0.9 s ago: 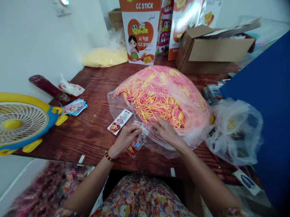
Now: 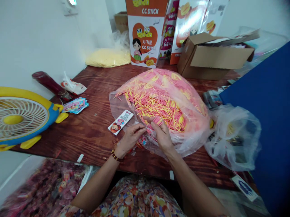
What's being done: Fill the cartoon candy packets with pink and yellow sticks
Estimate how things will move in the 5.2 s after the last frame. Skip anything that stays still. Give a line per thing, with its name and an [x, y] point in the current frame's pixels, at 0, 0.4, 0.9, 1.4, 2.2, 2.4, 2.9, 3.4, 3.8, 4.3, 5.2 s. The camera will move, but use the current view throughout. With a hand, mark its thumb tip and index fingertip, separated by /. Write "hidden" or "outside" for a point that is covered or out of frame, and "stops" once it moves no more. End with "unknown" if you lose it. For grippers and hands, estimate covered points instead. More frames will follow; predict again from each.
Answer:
clear cartoon candy packet: [146, 133] [145, 131] [145, 129] [144, 126] [144, 127] [144, 127] [143, 128] [140, 126] [138, 127] [137, 131] [134, 135]
small bunch of pink sticks: [149, 128] [147, 128] [146, 126] [145, 124] [144, 124] [144, 125] [144, 125] [140, 124] [137, 125] [136, 128] [132, 134]
yellow stick: hidden hidden hidden hidden hidden hidden hidden [164, 112] [143, 120] [140, 129] hidden
left hand: [146, 129]/[147, 131] [147, 125]/[148, 125] [143, 122]/[145, 122] [147, 130]/[148, 127] [147, 129]/[147, 128] [147, 130]/[147, 129] [146, 129]/[147, 129] [143, 129]/[142, 126] [140, 129]/[140, 126] [140, 133]/[140, 130] [134, 138]/[133, 138]
right hand: [151, 122]/[147, 118] [152, 122]/[146, 117] [152, 123]/[149, 125] [151, 119]/[150, 122] [150, 116]/[154, 123] [152, 118]/[151, 121] [149, 120]/[148, 124] [165, 102]/[166, 103] [139, 127]/[140, 126] [142, 125]/[145, 128] [138, 129]/[137, 131]

